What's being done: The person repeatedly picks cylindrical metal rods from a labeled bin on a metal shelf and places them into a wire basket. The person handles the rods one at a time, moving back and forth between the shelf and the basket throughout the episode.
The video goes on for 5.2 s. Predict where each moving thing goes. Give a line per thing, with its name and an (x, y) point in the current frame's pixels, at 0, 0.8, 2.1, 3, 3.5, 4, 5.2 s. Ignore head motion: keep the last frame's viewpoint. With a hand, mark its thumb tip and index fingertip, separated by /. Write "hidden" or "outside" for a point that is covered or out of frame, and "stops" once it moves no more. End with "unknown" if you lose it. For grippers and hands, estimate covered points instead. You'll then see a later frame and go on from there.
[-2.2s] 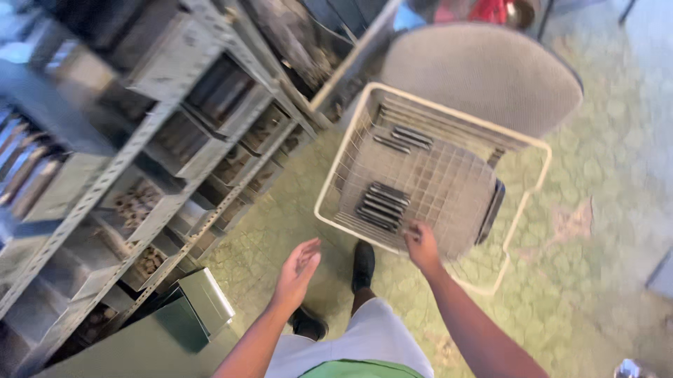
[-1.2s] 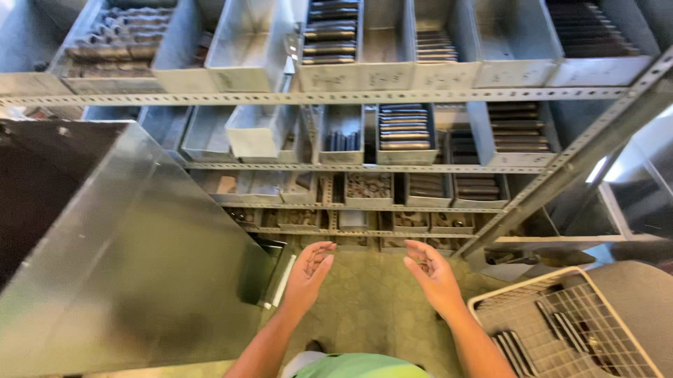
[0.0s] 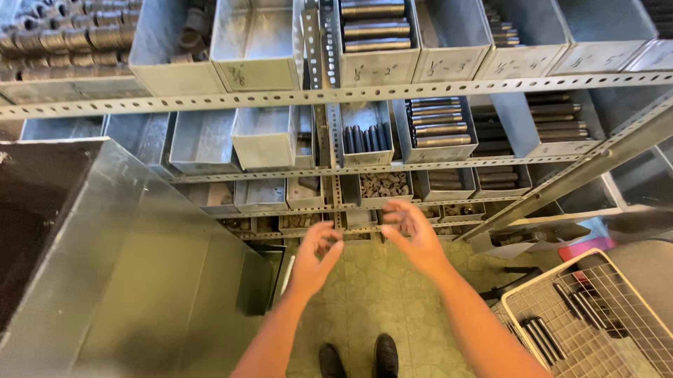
dark threaded metal rod: hidden hidden (360, 136) (341, 229) (361, 272) (409, 316) (542, 342)
left hand: (340, 244)/(332, 225) (350, 145)/(347, 134) (366, 119)/(355, 114) (310, 229)/(310, 224) (331, 279)/(328, 267) (384, 299)/(385, 289) (533, 324)/(524, 315)
right hand: (382, 228)/(389, 203) (363, 161)/(364, 144) (357, 175)/(368, 135) (410, 278)/(405, 254) (421, 286)/(419, 266) (480, 347)/(485, 329) outside

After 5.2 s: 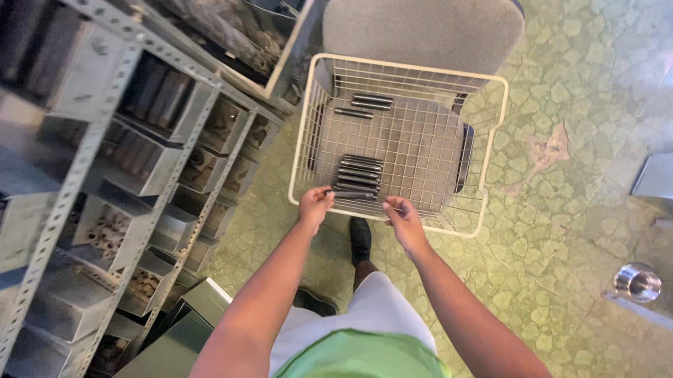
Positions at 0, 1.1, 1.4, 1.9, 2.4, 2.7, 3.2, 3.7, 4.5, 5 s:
left hand: (334, 192)/(329, 187) (327, 194)/(324, 184) (291, 232)/(289, 220) (165, 373)/(170, 337) outside outside outside outside outside outside
right hand: (385, 204)/(388, 197) (385, 197)/(388, 190) (387, 182)/(373, 177) (224, 321)/(207, 280) outside outside outside outside (12, 345)/outside (35, 328)/outside

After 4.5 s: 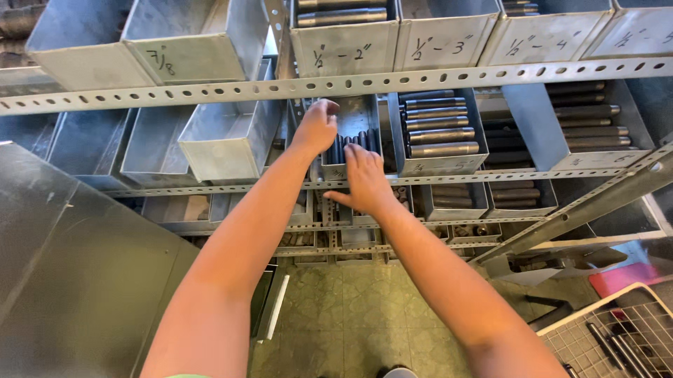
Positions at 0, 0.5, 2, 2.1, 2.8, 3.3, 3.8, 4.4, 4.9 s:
dark threaded metal rod: hidden (338, 153) (284, 281) (278, 304) (354, 365) outside outside outside outside
left hand: (333, 116)/(337, 107) (341, 136)/(335, 131) (228, 296)/(240, 275) (223, 323)/(233, 302) (303, 348)/(317, 330) (415, 376)/(421, 359) outside outside/(549, 377) (555, 370)/(544, 372)
right hand: (326, 199)/(344, 147) (333, 205)/(347, 156) (392, 345)/(395, 291) (392, 348)/(393, 294) outside outside outside outside outside

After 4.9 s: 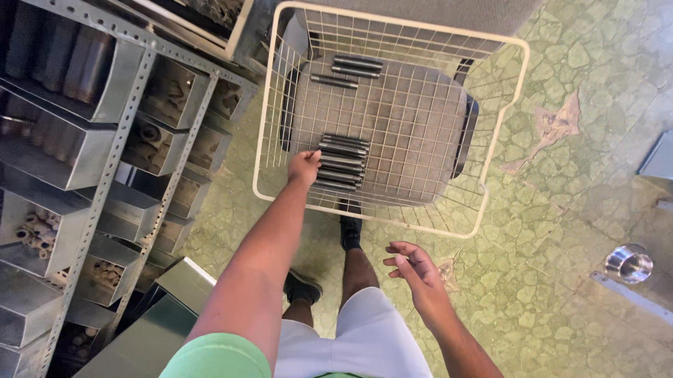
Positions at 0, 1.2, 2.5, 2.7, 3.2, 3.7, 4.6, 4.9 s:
left hand: (320, 152)/(320, 157) outside/(147, 360) outside outside outside outside outside outside
right hand: (399, 258)/(391, 246) (237, 368)/(210, 310) outside outside outside outside outside outside

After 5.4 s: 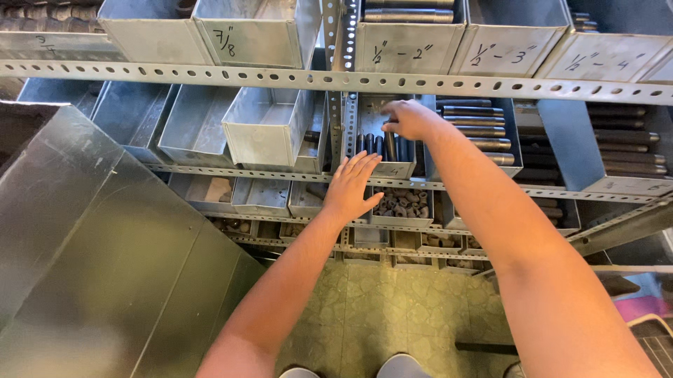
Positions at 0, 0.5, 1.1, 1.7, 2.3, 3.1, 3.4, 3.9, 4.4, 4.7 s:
dark threaded metal rod: (390, 145) (412, 141) (394, 273) (443, 362) outside outside outside outside hidden hidden
left hand: (382, 193)/(381, 157) (376, 216)/(374, 180) (284, 376)/(290, 348) (368, 352)/(376, 339) outside outside outside outside outside outside
right hand: (383, 129)/(383, 118) (429, 131)/(438, 128) (428, 313)/(431, 291) outside/(500, 377) outside outside outside outside outside outside

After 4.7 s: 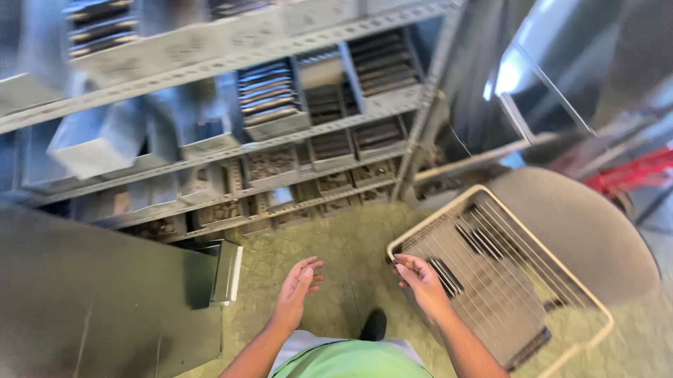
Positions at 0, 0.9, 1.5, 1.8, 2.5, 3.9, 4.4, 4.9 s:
dark threaded metal rod: hidden hidden hidden hidden (180, 131) hidden (223, 120) (218, 123)
left hand: (308, 270)/(317, 259) (130, 293)/(151, 269) (123, 283)/(146, 264) (149, 262)/(162, 246) (175, 202)/(179, 192) (217, 164)/(205, 135) (216, 165)/(205, 136) (213, 168)/(206, 140)
right hand: (401, 268)/(395, 258) (215, 274)/(216, 261) (190, 271)/(194, 259) (194, 245)/(198, 235) (190, 176)/(193, 167) (232, 111)/(241, 110) (218, 108)/(220, 104) (222, 114)/(221, 108)

